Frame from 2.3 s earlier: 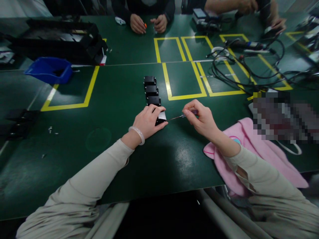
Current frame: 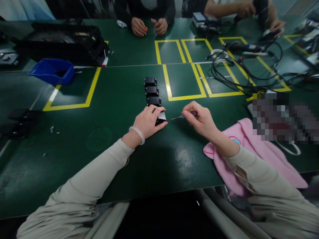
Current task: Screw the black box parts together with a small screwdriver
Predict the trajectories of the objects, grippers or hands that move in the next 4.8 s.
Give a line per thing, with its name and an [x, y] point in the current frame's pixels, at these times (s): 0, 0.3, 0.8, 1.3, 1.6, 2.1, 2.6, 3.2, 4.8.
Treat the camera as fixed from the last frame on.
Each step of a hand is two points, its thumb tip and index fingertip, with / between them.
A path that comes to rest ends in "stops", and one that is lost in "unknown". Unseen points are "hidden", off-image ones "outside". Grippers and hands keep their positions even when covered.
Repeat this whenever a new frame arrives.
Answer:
small purple-handled screwdriver: [183, 116] [183, 116] [183, 116] [183, 116] [183, 117] [186, 117] [190, 113] [187, 96] [173, 104]
small black box: [159, 118] [159, 117] [159, 118] [159, 117] [159, 118] [162, 119] [165, 120] [168, 120] [168, 121]
left hand: [165, 122]/[164, 111] [165, 122]/[164, 111] [165, 122]/[164, 111] [166, 122]/[164, 111] [166, 123]/[165, 111] [170, 126]/[169, 112] [170, 128]/[170, 110] [166, 127]/[168, 114] unknown
right hand: [181, 112]/[183, 114] [181, 113]/[182, 113] [181, 113]/[183, 113] [182, 114]/[183, 110] [183, 114]/[183, 112] [184, 110]/[186, 112] [191, 101]/[193, 106] [182, 109]/[181, 105] [172, 123]/[168, 114]

